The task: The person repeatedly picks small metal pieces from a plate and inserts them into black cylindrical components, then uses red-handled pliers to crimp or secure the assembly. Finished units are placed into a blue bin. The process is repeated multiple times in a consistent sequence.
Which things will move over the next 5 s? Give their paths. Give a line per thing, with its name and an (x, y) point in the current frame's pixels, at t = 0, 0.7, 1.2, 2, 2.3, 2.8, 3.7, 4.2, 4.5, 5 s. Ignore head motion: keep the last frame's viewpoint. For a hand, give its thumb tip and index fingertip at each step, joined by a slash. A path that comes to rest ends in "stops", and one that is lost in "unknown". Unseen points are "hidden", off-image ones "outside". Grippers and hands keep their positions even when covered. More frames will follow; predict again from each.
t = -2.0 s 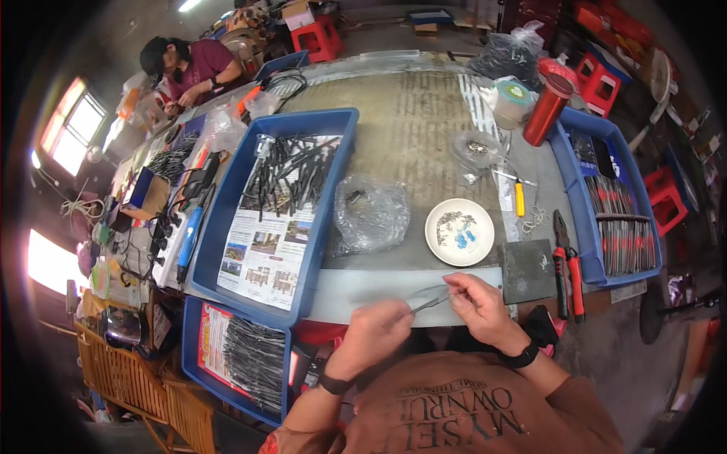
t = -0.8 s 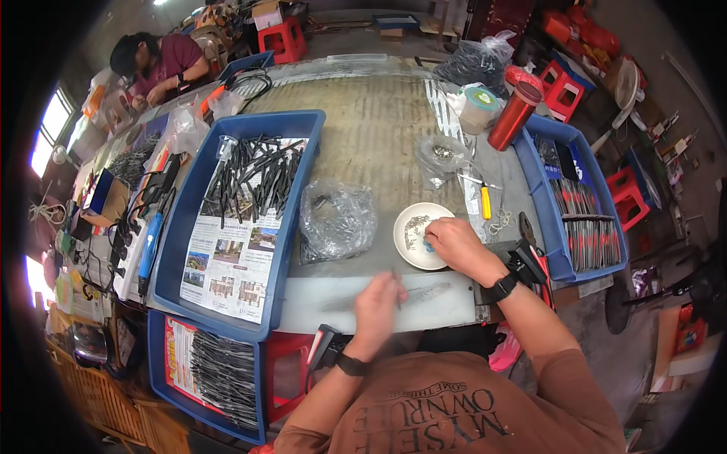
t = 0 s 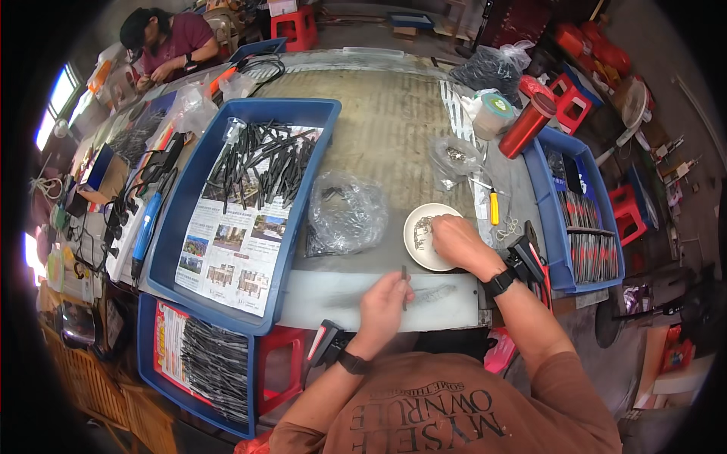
long black rod component: (404, 288) (404, 288) (405, 288) (406, 281) (411, 280) (417, 282) (421, 287) (421, 285) (413, 278) (400, 280)
small metal insert: hidden hidden hidden (429, 271) (431, 272) (427, 273) (429, 277) (429, 273) (438, 267) (480, 189)
left hand: (403, 283)/(408, 278) (403, 283)/(407, 279) (405, 283)/(409, 278) (405, 278)/(411, 276) (412, 277)/(418, 273) (417, 284)/(418, 275) (422, 292)/(420, 281) (422, 293)/(420, 284) (412, 286)/(413, 279) (398, 284)/(400, 279)
right hand: (439, 232)/(439, 232) (440, 228)/(439, 229) (444, 237)/(445, 239) (434, 272)/(431, 272) (435, 277)/(430, 276) (433, 281)/(429, 279) (433, 280)/(433, 280) (434, 277)/(429, 277) (445, 268)/(440, 266) (485, 191)/(484, 190)

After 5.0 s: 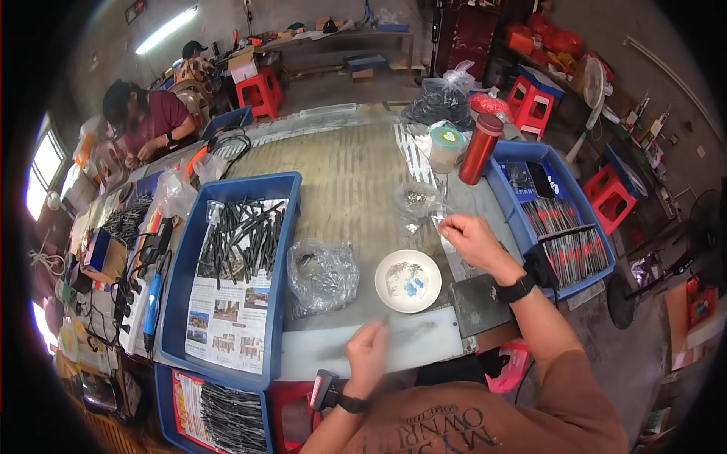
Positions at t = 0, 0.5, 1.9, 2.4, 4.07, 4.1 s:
right hand: (443, 229)/(444, 227) (417, 204)/(417, 205) (424, 289)/(422, 288) (423, 287)/(421, 286) (407, 307)/(405, 306) (405, 309)/(403, 308)

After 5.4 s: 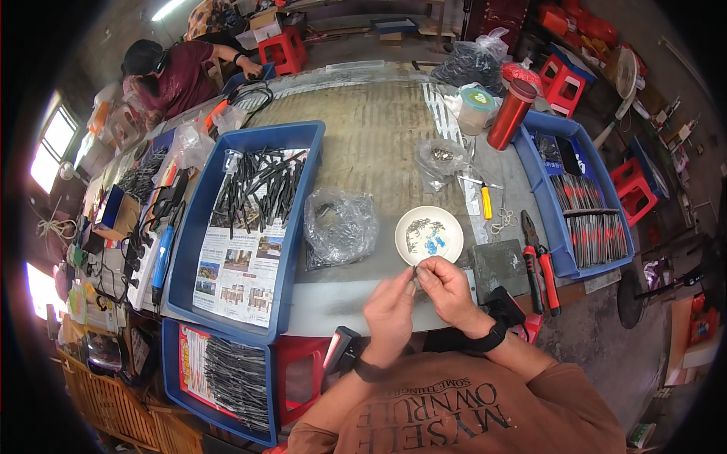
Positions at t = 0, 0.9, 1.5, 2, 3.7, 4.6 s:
right hand: (420, 273)/(415, 275) (421, 273)/(418, 277) (419, 270)/(419, 273) (417, 273)/(417, 276) (419, 269)/(418, 273) (427, 255)/(425, 260)

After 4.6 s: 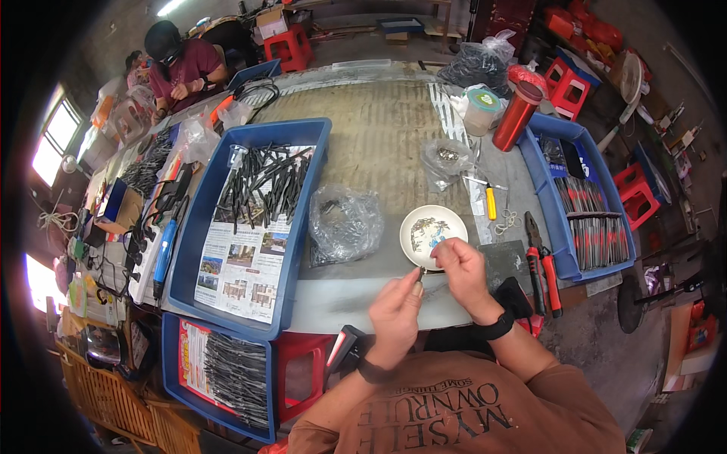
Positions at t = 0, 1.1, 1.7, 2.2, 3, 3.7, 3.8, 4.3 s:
long black rod component: (419, 276) (420, 276) (416, 278) (384, 277) stops
small metal insert: (424, 269) (424, 270) (419, 271) (386, 271) stops
left hand: (418, 287)/(418, 269) (418, 287)/(417, 269) (416, 289)/(414, 271) (385, 288)/(382, 273) stops
right hand: (431, 254)/(430, 259) (432, 262)/(427, 270) (424, 273)/(428, 269) (416, 233)/(417, 227) (342, 226)/(343, 224) (346, 232)/(349, 230) (345, 231)/(348, 228) (348, 233)/(354, 229)

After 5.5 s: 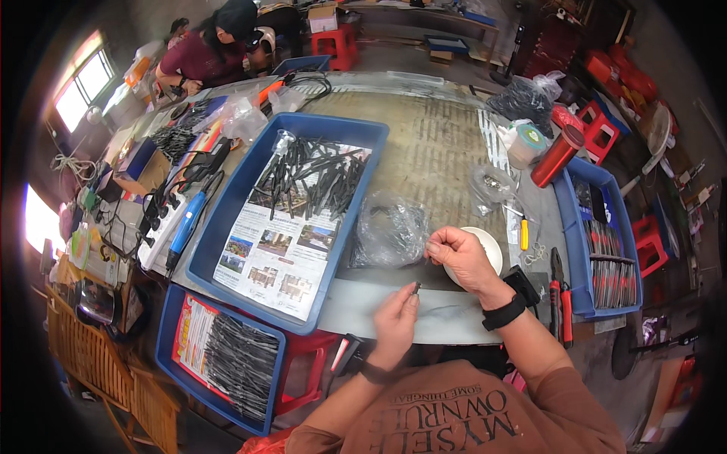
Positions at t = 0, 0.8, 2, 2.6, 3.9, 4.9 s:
long black rod component: (415, 289) (430, 291) (433, 298) (434, 299) (450, 313) (452, 309)
short black end piece: (428, 246) (438, 290) (445, 306) (453, 300) (458, 307) (462, 302)
left hand: (415, 298)/(414, 285) (438, 299)/(429, 279) (435, 307)/(431, 290) (436, 311)/(432, 294) (446, 320)/(448, 309) (446, 316)/(451, 304)
right hand: (428, 244)/(427, 246) (444, 290)/(439, 286) (449, 308)/(447, 303) (457, 301)/(453, 301) (462, 303)/(466, 303) (471, 295)/(470, 291)

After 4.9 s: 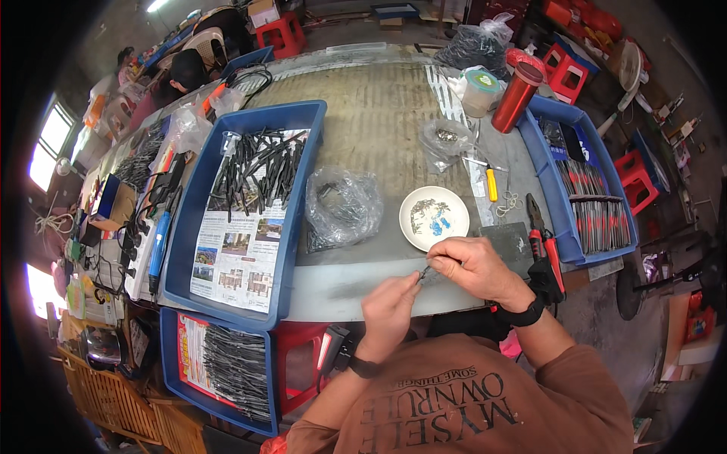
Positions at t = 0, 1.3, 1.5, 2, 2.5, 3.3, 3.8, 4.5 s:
long black rod component: (419, 278) (421, 276) (423, 276) (427, 275) (430, 275) (436, 273) stops
short black end piece: (426, 269) (429, 261) (431, 261) (435, 260) (437, 260) (443, 259) stops
right hand: (433, 261)/(433, 256) (436, 272)/(433, 267) (433, 276)/(430, 269) (439, 278)/(438, 272) (440, 280)/(439, 274) (441, 275)/(441, 269) (449, 278)/(448, 272) (467, 281)/(464, 278)

